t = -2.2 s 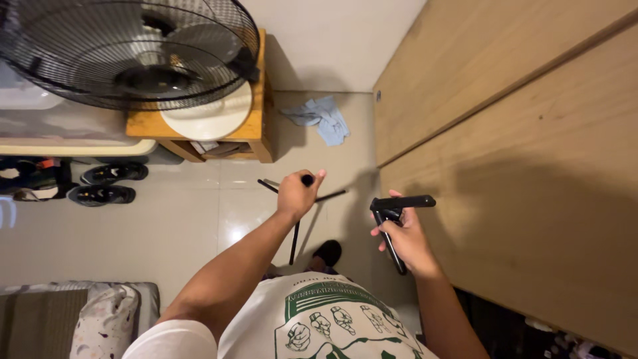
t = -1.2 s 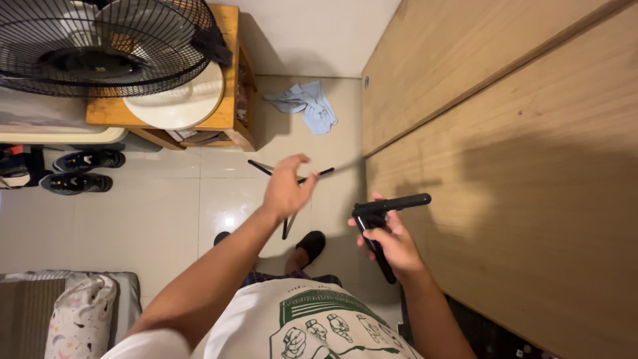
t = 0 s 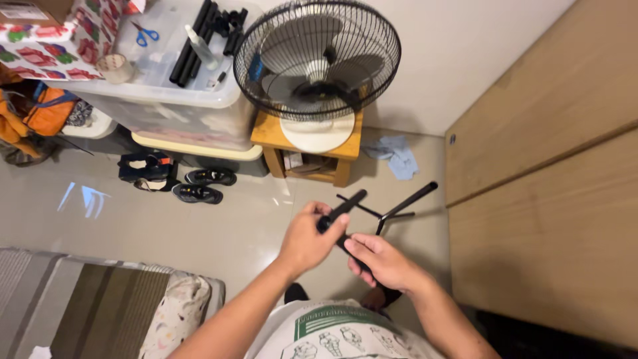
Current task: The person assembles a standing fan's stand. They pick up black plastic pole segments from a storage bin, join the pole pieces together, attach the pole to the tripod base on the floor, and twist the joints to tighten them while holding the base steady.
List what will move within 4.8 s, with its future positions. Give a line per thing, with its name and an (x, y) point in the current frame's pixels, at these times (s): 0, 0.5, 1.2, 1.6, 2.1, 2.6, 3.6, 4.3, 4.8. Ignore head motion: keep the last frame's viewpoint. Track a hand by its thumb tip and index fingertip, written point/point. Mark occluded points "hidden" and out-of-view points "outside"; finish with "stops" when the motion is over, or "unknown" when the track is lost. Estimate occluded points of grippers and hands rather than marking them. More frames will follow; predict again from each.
black tube connector with angled pegs: (329, 221) (351, 228) (392, 216) (392, 216) (395, 210) (374, 226) (375, 240) (382, 238) (384, 235)
short black peg: (359, 260) (370, 253) (414, 234) (409, 236) (404, 237) (392, 239) (393, 252) (396, 255) (395, 257)
left hand: (348, 222)/(336, 221) (363, 227)/(349, 256) (413, 214)/(387, 245) (418, 224)/(392, 236) (410, 224)/(381, 201) (374, 208)/(383, 227) (385, 242)/(384, 235) (390, 240)/(389, 232) (393, 241)/(388, 240)
right hand: (350, 244)/(341, 246) (367, 252)/(362, 266) (408, 243)/(412, 235) (391, 241)/(406, 256) (387, 241)/(398, 253) (391, 248)/(396, 232) (381, 256)/(388, 264) (388, 250)/(390, 270) (390, 256)/(397, 275)

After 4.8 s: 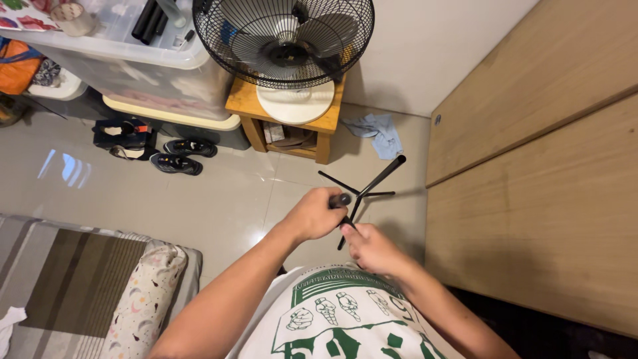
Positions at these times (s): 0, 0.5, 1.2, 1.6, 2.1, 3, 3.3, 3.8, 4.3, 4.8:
black tube connector with angled pegs: (339, 202) (341, 205) (345, 208) (353, 202) (344, 207) (348, 205) (352, 201) (346, 190) (337, 199) (335, 202)
short black peg: (350, 225) (354, 223) (367, 238) (358, 233) (368, 237) (367, 221) (377, 212) (374, 210) (362, 224) (357, 227)
left hand: (344, 208)/(341, 207) (349, 205)/(347, 202) (359, 208)/(358, 204) (352, 210)/(347, 213) (358, 207)/(357, 204) (360, 210)/(353, 197) (365, 224)/(362, 177) (364, 198)/(328, 168) (358, 202)/(337, 221) (354, 201)/(344, 223)
right hand: (344, 224)/(350, 243) (350, 223)/(352, 241) (370, 223)/(366, 243) (352, 235)/(361, 242) (367, 223)/(365, 242) (360, 223)/(363, 228) (372, 212)/(365, 218) (366, 211)/(374, 205) (354, 225)/(361, 238) (352, 228)/(355, 246)

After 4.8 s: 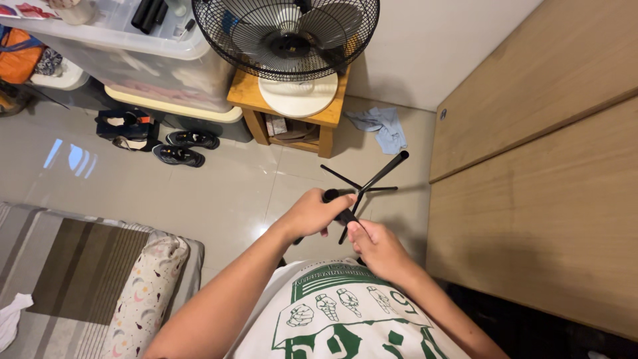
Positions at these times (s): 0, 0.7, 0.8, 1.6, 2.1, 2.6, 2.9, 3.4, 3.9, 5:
black tube connector with angled pegs: (334, 197) (335, 196) (335, 195) (334, 198) (333, 195) (329, 186) (327, 190) (284, 187) (181, 175) (146, 59)
short black peg: (356, 223) (360, 237) (357, 235) (356, 238) (357, 225) (367, 215) (355, 212) (323, 202) (219, 195) (188, 80)
left hand: (352, 197)/(342, 219) (351, 199)/(340, 213) (350, 198)/(339, 213) (350, 199)/(336, 213) (346, 194)/(330, 213) (345, 180)/(336, 204) (343, 186)/(334, 209) (297, 179)/(299, 203) (189, 169)/(187, 195) (151, 41)/(152, 71)
right hand: (351, 224)/(353, 242) (357, 222)/(357, 243) (357, 222)/(357, 242) (354, 226)/(356, 247) (343, 221)/(349, 234) (354, 210)/(357, 213) (348, 214)/(353, 225) (314, 208)/(318, 199) (217, 195)/(223, 210) (182, 76)/(189, 93)

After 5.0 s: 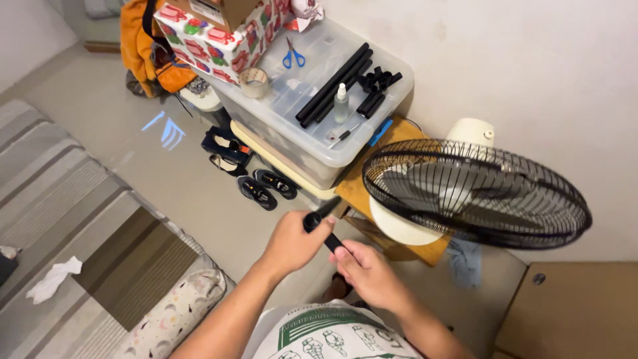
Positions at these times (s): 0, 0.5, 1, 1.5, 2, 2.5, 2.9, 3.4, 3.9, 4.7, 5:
black tube connector with angled pegs: (314, 220) (314, 170) (278, 107) (285, 97) (279, 83) (267, 94) (262, 98) (257, 100) (259, 106) (268, 105) (268, 105)
short black peg: (341, 252) (340, 199) (295, 138) (298, 128) (328, 148) (348, 142) (346, 147) (324, 134) (330, 138) (348, 134) (348, 134)
small thin screwdriver with black grip: (344, 136) (344, 136) (344, 136) (344, 136) (344, 136) (349, 136) (345, 142) (321, 126) stops
left hand: (332, 220)/(315, 237) (331, 166)/(316, 181) (290, 102)/(279, 116) (296, 95)/(285, 105) (290, 82)/(286, 92) (276, 90)/(280, 106) (271, 95)/(274, 111) (267, 96)/(270, 114) (268, 102)/(270, 120) (277, 100)/(280, 120) (277, 100)/(280, 120)
right hand: (339, 250)/(335, 262) (337, 199)/(339, 209) (288, 135)/(291, 145) (293, 121)/(292, 139) (314, 138)/(315, 154) (339, 139)/(348, 147) (336, 142)/(342, 156) (313, 127)/(317, 141) (322, 130)/(328, 134) (346, 128)/(364, 123) (346, 129)/(363, 125)

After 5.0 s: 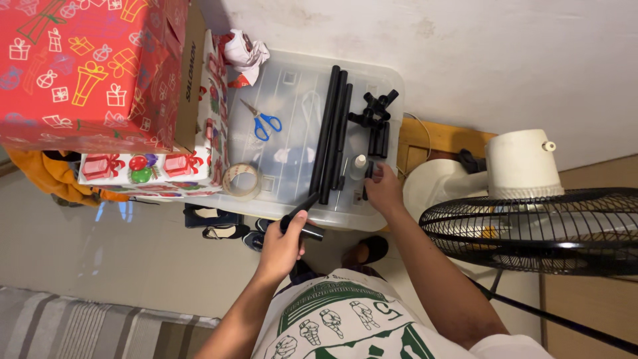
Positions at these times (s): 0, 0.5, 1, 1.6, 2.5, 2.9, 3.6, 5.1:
black tube connector with angled pegs: (292, 221) (299, 224) (363, 282) outside outside outside outside outside
left hand: (301, 213)/(313, 229) (308, 217)/(318, 235) (371, 279)/(375, 292) outside outside outside outside outside
right hand: (366, 178)/(379, 162) (369, 202)/(376, 190) (390, 291)/(391, 274) outside outside outside outside outside

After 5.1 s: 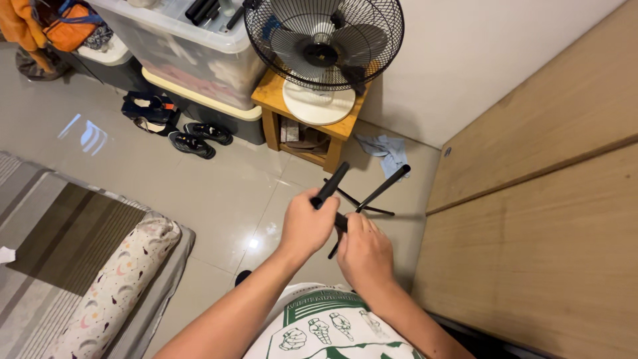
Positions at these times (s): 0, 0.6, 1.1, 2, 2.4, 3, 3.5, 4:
black tube connector with angled pegs: (320, 201) (335, 216) (336, 210) (334, 201) (329, 211) (334, 212) (328, 203) (324, 211)
left hand: (333, 197)/(328, 203) (345, 219)/(344, 218) (347, 213)/(343, 211) (344, 202)/(337, 210) (343, 218)/(341, 218) (351, 218)/(348, 221) (340, 204)/(332, 210) (340, 214)/(334, 221)
right hand: (343, 233)/(348, 225) (329, 255)/(328, 256) (336, 238)/(341, 236) (347, 234)/(350, 224) (337, 247)/(339, 260) (350, 240)/(342, 260) (340, 240)/(342, 250) (346, 243)/(341, 265)

